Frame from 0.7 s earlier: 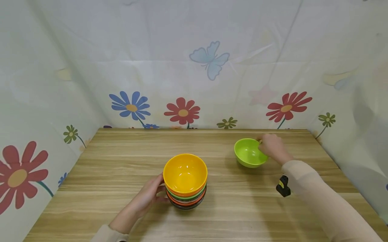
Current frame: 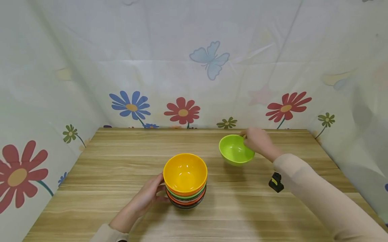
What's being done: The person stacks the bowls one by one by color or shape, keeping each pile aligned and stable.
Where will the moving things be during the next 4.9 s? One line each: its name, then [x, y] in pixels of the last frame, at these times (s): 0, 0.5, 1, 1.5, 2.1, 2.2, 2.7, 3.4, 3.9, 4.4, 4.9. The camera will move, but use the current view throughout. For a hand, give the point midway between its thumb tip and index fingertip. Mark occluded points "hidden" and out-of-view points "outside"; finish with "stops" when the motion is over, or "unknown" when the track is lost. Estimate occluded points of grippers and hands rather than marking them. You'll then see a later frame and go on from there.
lime green bowl: [236, 150] [230, 146] [223, 144] [217, 143] [207, 145] [205, 147] [196, 153] [185, 167] [185, 169] stops
right hand: [245, 137] [238, 133] [232, 129] [225, 127] [216, 129] [214, 129] [204, 134] [195, 146] stops

